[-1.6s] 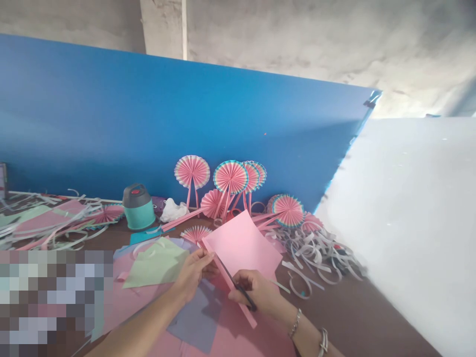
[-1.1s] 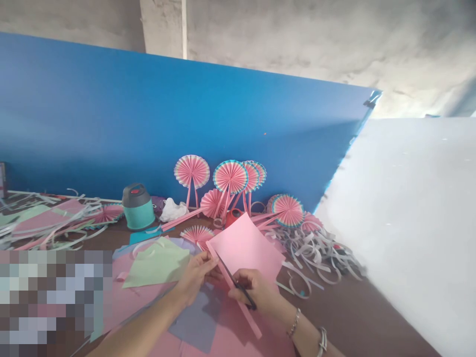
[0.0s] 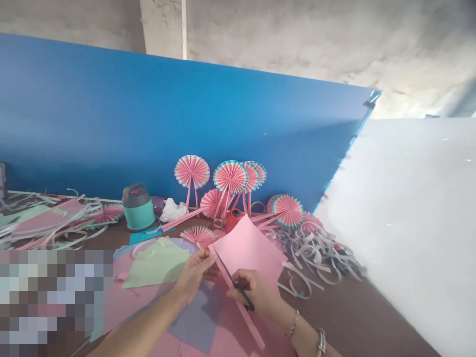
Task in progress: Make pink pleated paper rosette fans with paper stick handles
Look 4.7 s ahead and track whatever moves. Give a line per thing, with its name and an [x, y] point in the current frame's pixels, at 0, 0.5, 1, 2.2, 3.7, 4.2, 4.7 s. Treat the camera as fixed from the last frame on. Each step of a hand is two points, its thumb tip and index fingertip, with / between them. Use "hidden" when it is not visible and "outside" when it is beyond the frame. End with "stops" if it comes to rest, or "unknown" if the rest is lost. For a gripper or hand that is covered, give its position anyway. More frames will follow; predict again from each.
black-handled scissors: [237, 285] [235, 282] [238, 280] [256, 264] [263, 279] stops
pink paper sheet: [249, 252] [251, 254] [266, 254] stops
pink paper stick handle: [234, 294] [238, 303] [239, 304] [225, 274] [219, 255] [237, 249] [229, 252]
pink pleated paper rosette: [199, 237] [199, 237] [199, 237] [199, 237] [204, 236] [217, 255] [215, 256]
left hand: [219, 256]/[215, 262] [222, 258]/[217, 266] [223, 260]/[217, 267] [228, 269]/[219, 274] [189, 244]/[194, 246] [209, 250]/[210, 253] [213, 258]/[220, 245]
right hand: [227, 295]/[236, 292] [226, 295]/[236, 292] [228, 285]/[234, 279] [227, 279]/[230, 291] [221, 256]/[221, 261] [227, 255]/[238, 259] [219, 258]/[217, 255]

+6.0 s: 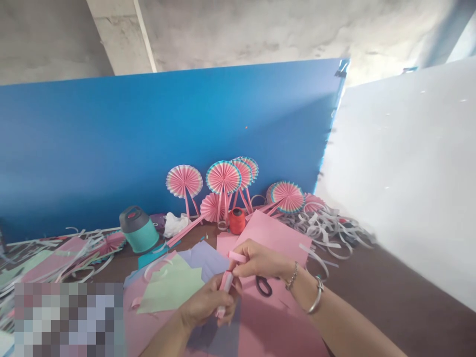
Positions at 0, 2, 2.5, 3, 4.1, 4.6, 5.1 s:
pink paper stick handle: [239, 258] [252, 291] [250, 293] [249, 297] [235, 297] [237, 297] [239, 299]
pink pleated paper rosette: [224, 295] [218, 265] [216, 265] [215, 264] [207, 267] [208, 265] [208, 263]
left hand: [233, 303]/[238, 292] [216, 264]/[224, 249] unknown
right hand: [237, 275]/[230, 280] [224, 266]/[234, 268] [227, 267]/[230, 269] [226, 273]/[234, 270] [216, 272]/[217, 273] stops

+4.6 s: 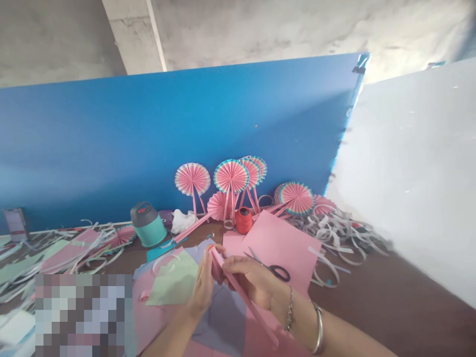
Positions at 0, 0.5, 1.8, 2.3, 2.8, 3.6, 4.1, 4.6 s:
pink paper stick handle: [244, 297] [246, 299] [245, 288] [242, 299] [241, 275] [237, 259] [238, 257] hidden
pink pleated paper rosette: [216, 263] [217, 261] [214, 262] [214, 260] [223, 257] [230, 258] [232, 255] [233, 248]
right hand: [224, 269]/[225, 270] [224, 271]/[224, 273] [221, 268]/[227, 275] [222, 268]/[223, 264] [224, 267]/[232, 266] [238, 263]/[238, 262] [245, 258]/[243, 260] [243, 258]/[234, 233]

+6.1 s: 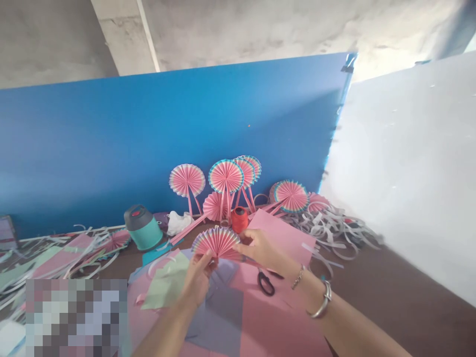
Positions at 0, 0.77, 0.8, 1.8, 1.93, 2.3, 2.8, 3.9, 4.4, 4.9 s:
pink paper stick handle: [249, 261] [254, 287] [254, 288] [269, 276] [270, 277] [270, 279] [269, 274] hidden hidden hidden
pink pleated paper rosette: [216, 245] [214, 237] [214, 237] [231, 258] [230, 254] [229, 254] [227, 253] [229, 281] stops
left hand: [213, 251]/[210, 257] [204, 248]/[203, 248] [204, 248]/[203, 248] [214, 251]/[211, 256] [212, 250]/[208, 255] [210, 250]/[204, 253] [210, 253]/[205, 256] [224, 268]/[224, 257] [226, 267]/[223, 266] [228, 269]/[224, 273]
right hand: [235, 245]/[240, 250] [232, 254]/[240, 260] [231, 255]/[239, 261] unknown

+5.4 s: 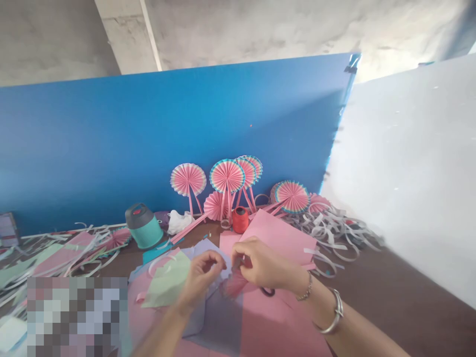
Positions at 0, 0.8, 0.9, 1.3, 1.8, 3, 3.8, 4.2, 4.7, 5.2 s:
pink paper stick handle: hidden [273, 290] [260, 301] [221, 303] [214, 307] hidden [221, 307] [214, 309] [227, 310] [235, 310]
pink pleated paper rosette: [235, 281] [235, 245] [232, 244] [232, 240] [234, 243] [237, 243] [232, 250] [236, 256] [227, 237] [232, 239]
left hand: [223, 261]/[221, 267] [227, 267]/[232, 253] [232, 271]/[240, 257] [226, 256]/[235, 268] [229, 257]/[227, 267] unknown
right hand: [248, 267]/[234, 270] [246, 226]/[248, 222] [244, 226]/[248, 224] [245, 223]/[251, 223] [245, 225]/[249, 222] [247, 222]/[249, 220] [243, 227]/[246, 224] [244, 229]/[242, 225] [235, 248]/[230, 243] [232, 251]/[229, 251]

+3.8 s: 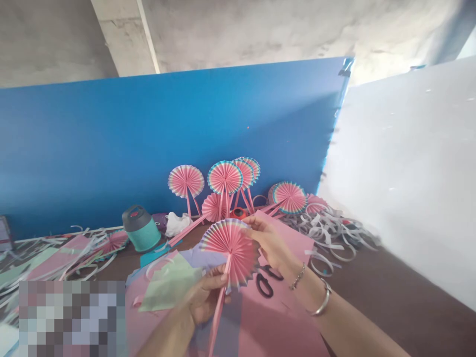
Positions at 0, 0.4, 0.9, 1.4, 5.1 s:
pink paper stick handle: [219, 309] [212, 312] [225, 312] [232, 312] hidden
pink pleated paper rosette: [230, 252] [234, 258] [225, 239] [230, 241] [196, 250]
left hand: [230, 277]/[230, 274] [231, 275]/[231, 274] [232, 270]/[230, 265] [240, 278]/[239, 271] unknown
right hand: [240, 228]/[244, 226] [242, 231]/[240, 226] [232, 249]/[228, 245] [230, 253]/[227, 253] [220, 265]/[218, 263]

